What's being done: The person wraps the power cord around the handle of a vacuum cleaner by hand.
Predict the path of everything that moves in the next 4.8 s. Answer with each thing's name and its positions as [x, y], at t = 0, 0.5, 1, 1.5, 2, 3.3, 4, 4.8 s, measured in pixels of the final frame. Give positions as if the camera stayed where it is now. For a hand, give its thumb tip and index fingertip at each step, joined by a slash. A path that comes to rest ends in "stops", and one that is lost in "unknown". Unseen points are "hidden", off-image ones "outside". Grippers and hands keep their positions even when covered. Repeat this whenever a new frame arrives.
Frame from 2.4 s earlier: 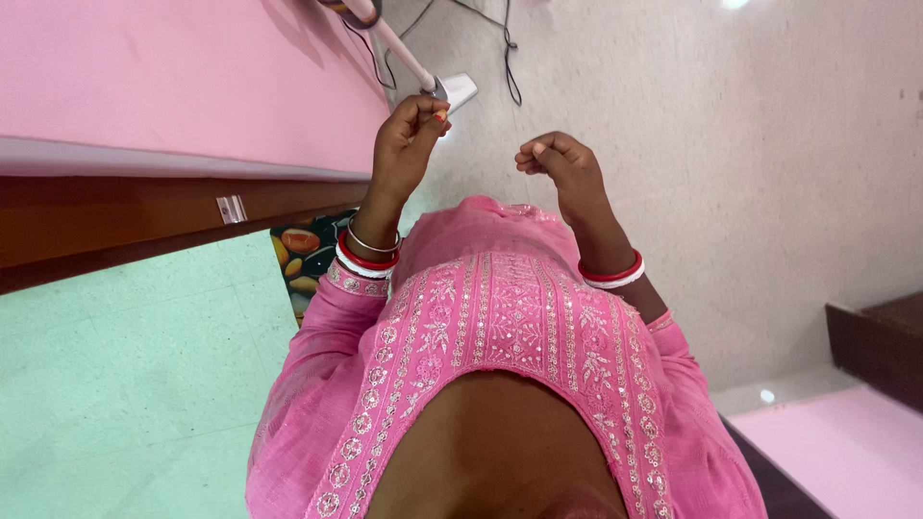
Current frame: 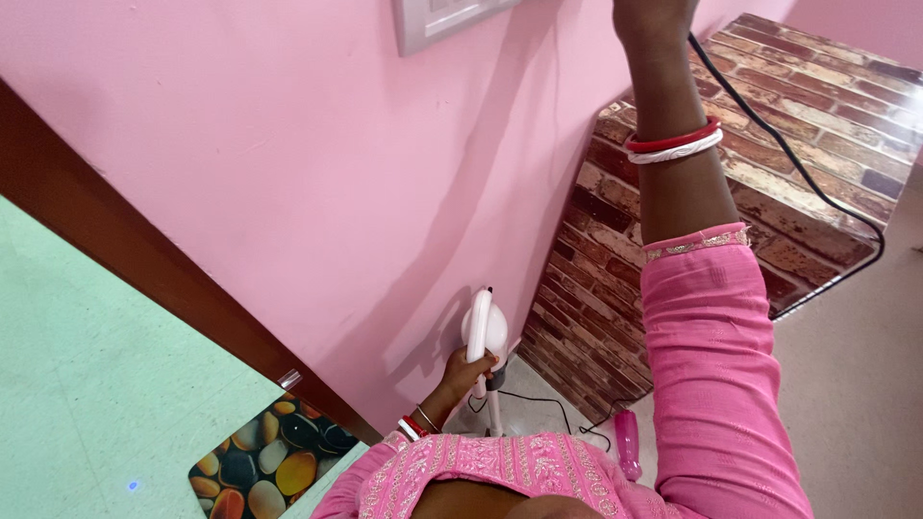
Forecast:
white stick vacuum cleaner: [487, 339] [488, 343] [483, 348] [478, 361] [453, 446] outside outside outside
left hand: [495, 358]/[493, 360] [496, 365]/[493, 367] [502, 377]/[503, 379] [500, 400]/[504, 402] [484, 495]/[492, 492] outside outside outside

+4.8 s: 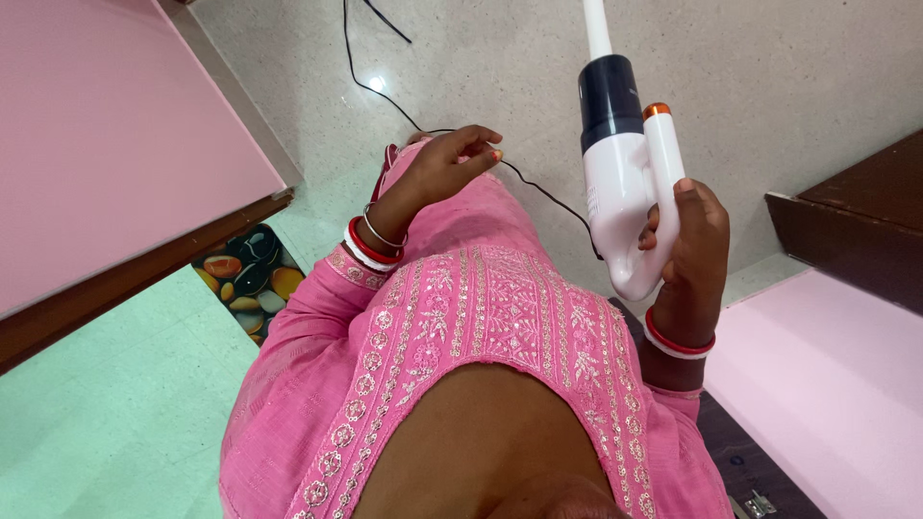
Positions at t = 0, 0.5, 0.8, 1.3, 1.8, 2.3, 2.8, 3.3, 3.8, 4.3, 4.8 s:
white stick vacuum cleaner: [620, 166] outside outside outside outside outside outside outside outside outside outside
black power cord: [382, 95] [382, 95] [382, 95] [382, 95] [382, 95] [360, 25] [410, 16] [468, 69] outside outside outside
left hand: [496, 154]/[496, 138] [558, 38]/[566, 9] outside outside outside outside outside outside outside outside outside
right hand: [688, 183]/[660, 185] outside outside outside outside outside outside outside outside outside outside

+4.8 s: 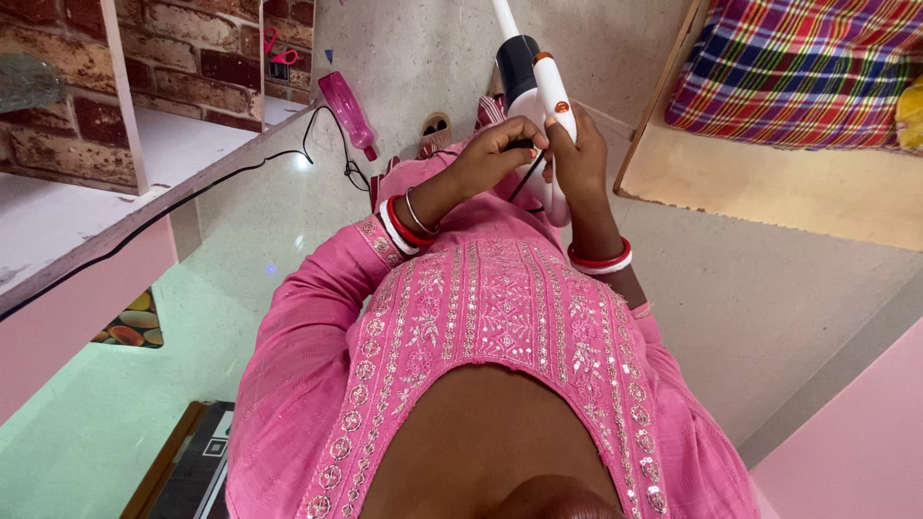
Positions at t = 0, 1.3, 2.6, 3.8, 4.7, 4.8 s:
white stick vacuum cleaner: [531, 104] outside outside outside outside outside
black power cord: [534, 166] [586, 116] outside outside outside outside
left hand: [534, 154]/[542, 145] [630, 78]/[642, 64] outside outside outside outside
right hand: [550, 118]/[554, 97] [727, 36]/outside outside outside outside outside

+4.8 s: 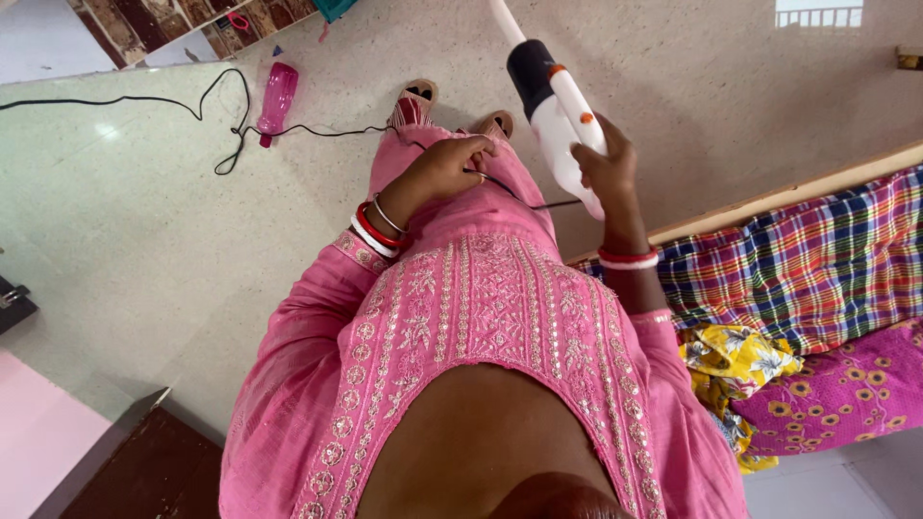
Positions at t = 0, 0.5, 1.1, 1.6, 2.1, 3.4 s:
white stick vacuum cleaner: [552, 112] [597, 172] [399, 149] [377, 206] [319, 158] [345, 129]
black power cord: [479, 174] [491, 196] [381, 233] [366, 245] [355, 232] [371, 222]
left hand: [480, 176]/[491, 152] [487, 207]/[488, 198] [368, 239]/[368, 242] [355, 238]/[356, 243] [342, 225]/[345, 230] [353, 217]/[357, 221]
right hand: [574, 147]/[587, 114] [623, 243]/[616, 190] [442, 213]/[418, 169] [424, 251]/[405, 207] [379, 194]/[345, 161] [397, 145]/[361, 110]

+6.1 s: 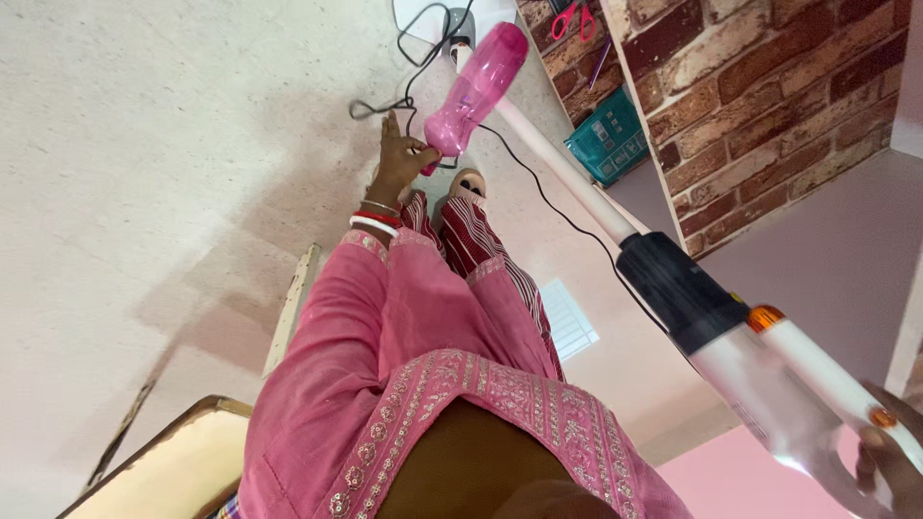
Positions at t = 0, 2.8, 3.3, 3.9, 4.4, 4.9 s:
white stick vacuum cleaner: [736, 353] [673, 409] [592, 433] [623, 487] [640, 506] [620, 471]
black power cord: [411, 107] [411, 107] [464, 187] [408, 300] [129, 327] [202, 379]
left hand: [439, 153]/[428, 149] [835, 388]/[901, 367] [495, 368]/[528, 321] [400, 364]/[389, 351] [122, 446]/[123, 476] unknown
right hand: [846, 416]/[851, 384] [673, 449]/[687, 415] [617, 457]/[644, 420] outside/[708, 487] outside [653, 505]/[680, 492]

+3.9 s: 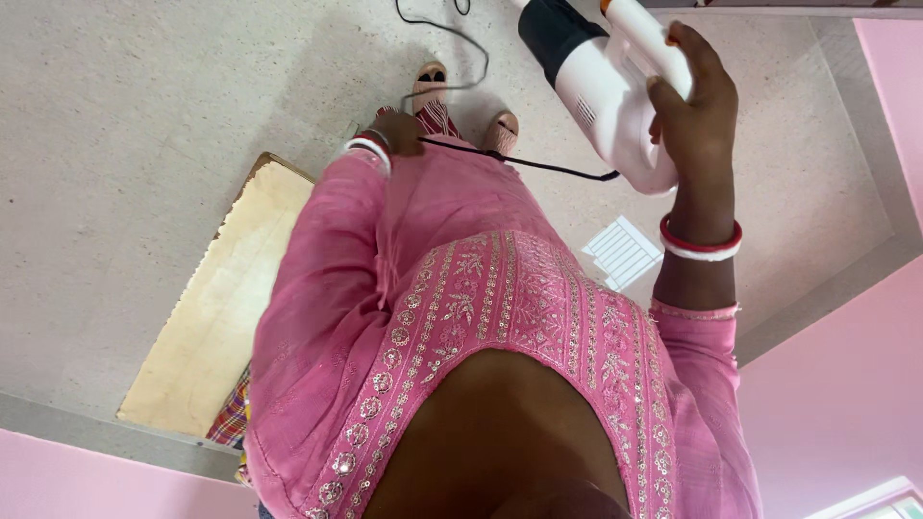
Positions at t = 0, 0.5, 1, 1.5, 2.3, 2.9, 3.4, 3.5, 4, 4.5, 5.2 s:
white stick vacuum cleaner: [594, 75] [630, 135] [594, 77] [589, 75] [604, 166] [581, 186] [520, 154] [522, 150] [538, 221] [531, 185] [526, 156]
black power cord: [433, 141] [202, 140] [257, 162] [320, 187] [400, 202] [375, 167] [357, 149] [348, 149] [344, 148] stops
left hand: [419, 153]/[410, 148] [187, 116]/[192, 145] unknown
right hand: [653, 89]/[670, 31] [666, 185]/[681, 145] [639, 122]/[656, 77] [602, 119]/[603, 79] [612, 206]/[618, 166] [608, 233]/[618, 196] [541, 196]/[556, 163] [544, 198]/[562, 163] [564, 267]/[580, 236] [549, 237]/[573, 209] [543, 211]/[569, 175]

